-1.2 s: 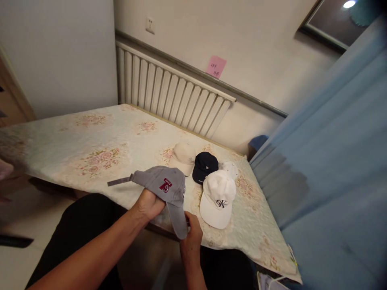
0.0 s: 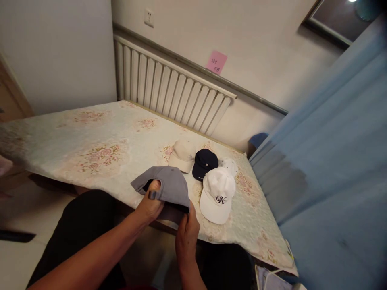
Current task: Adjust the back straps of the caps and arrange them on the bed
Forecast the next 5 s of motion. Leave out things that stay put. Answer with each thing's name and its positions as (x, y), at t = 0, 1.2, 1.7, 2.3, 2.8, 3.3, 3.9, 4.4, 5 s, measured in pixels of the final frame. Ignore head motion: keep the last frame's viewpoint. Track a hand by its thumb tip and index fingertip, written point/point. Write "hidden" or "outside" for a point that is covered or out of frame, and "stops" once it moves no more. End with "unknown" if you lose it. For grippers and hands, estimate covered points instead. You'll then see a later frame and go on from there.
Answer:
gray baseball cap: (166, 190) (168, 207) (168, 209) (169, 208) (172, 196) (172, 187) (169, 186) stops
left hand: (170, 180)/(173, 176) (159, 189)/(159, 187) (145, 201)/(146, 194) (151, 202)/(158, 195) (158, 179)/(159, 181) (162, 172)/(159, 172) (162, 173)/(162, 172) (165, 172)/(163, 173) (167, 171)/(166, 173)

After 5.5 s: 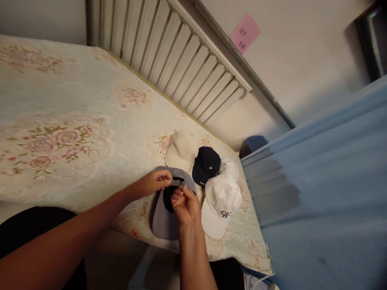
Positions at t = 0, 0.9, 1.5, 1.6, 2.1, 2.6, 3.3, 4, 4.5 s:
left hand: (173, 182)/(171, 184) (174, 185)/(173, 188) (173, 187)/(174, 190) (173, 188)/(173, 190) (172, 190)/(171, 191) (172, 191)/(171, 191) (170, 194)/(172, 193) (172, 197)/(176, 194) (172, 195)/(176, 193)
right hand: (182, 185)/(187, 188) (178, 187)/(182, 189) (174, 188)/(176, 188) (174, 188)/(176, 188) (173, 191)/(175, 189) (173, 194)/(176, 192) (172, 198)/(174, 196) (175, 196)/(178, 198) (179, 196)/(177, 197)

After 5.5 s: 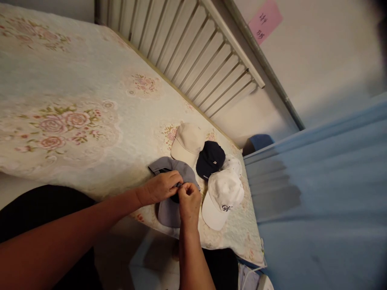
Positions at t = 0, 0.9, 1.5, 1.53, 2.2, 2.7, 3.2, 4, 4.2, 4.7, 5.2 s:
gray baseball cap: (174, 191) (178, 189) (180, 191) (180, 191) (193, 200) (203, 205) (205, 209) (202, 212) stops
left hand: (176, 186)/(181, 187) (179, 191)/(179, 195) (173, 169)/(178, 166) (173, 168)/(178, 165) (191, 169)/(202, 168) (201, 174)/(208, 171) (202, 177)/(211, 177) (206, 185)/(211, 179) (212, 199)/(214, 190) (208, 200)/(207, 201) (211, 201)/(205, 207)
right hand: (184, 188)/(182, 190) (197, 187)/(198, 184) (197, 193)/(198, 189) (197, 194)/(197, 190) (211, 211)/(210, 203) (217, 206)/(213, 205) (219, 209)/(218, 210) (215, 206)/(216, 206) (214, 207)/(214, 206) (213, 207)/(211, 204) (212, 209)/(210, 207)

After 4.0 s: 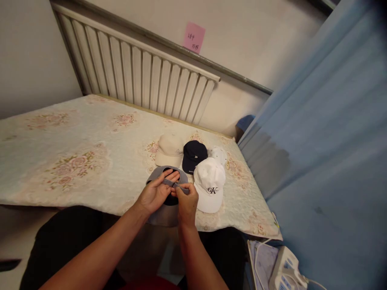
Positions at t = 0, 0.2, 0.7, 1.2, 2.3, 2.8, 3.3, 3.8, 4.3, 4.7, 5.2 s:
left hand: (166, 174)/(171, 168) (173, 183)/(175, 176) (174, 185)/(173, 186) (175, 184)/(171, 191) (179, 192)/(175, 194) (169, 195)/(172, 190) (174, 194)/(177, 192) (176, 193)/(173, 193) stops
right hand: (178, 187)/(179, 187) (178, 188)/(179, 187) (178, 189)/(178, 188) (179, 191)/(178, 190) (176, 194)/(178, 194) (175, 195)/(177, 195) (176, 193)/(178, 193) stops

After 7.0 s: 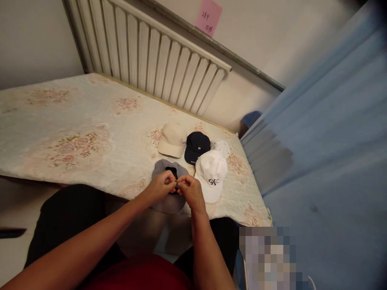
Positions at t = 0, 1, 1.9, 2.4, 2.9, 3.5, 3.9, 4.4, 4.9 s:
left hand: (177, 184)/(174, 184) (178, 185)/(178, 184) (176, 186)/(176, 183) (176, 188)/(177, 183) (177, 183)/(176, 180) (174, 183)/(175, 178) (161, 177)/(157, 169) (156, 167)/(149, 160) unknown
right hand: (179, 184)/(177, 182) (180, 184)/(179, 183) (187, 184)/(187, 182) (181, 181)/(180, 182) (182, 180)/(183, 182) (182, 178)/(181, 181) (183, 177)/(183, 179) (175, 183)/(175, 184) (173, 177)/(176, 180)

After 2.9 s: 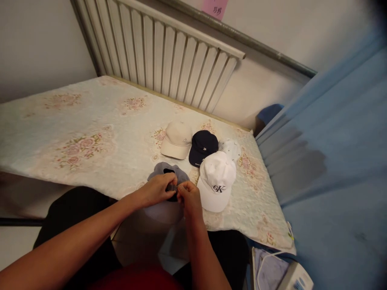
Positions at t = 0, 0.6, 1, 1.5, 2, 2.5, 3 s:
left hand: (174, 190)/(173, 188) (171, 190)/(172, 184) (159, 182)/(155, 173) (155, 170)/(149, 162) unknown
right hand: (179, 187)/(180, 190) (179, 186)/(178, 188) (181, 184)/(181, 186) (173, 190)/(173, 191) (173, 182)/(175, 185) (178, 176)/(174, 178) (188, 160)/(180, 160)

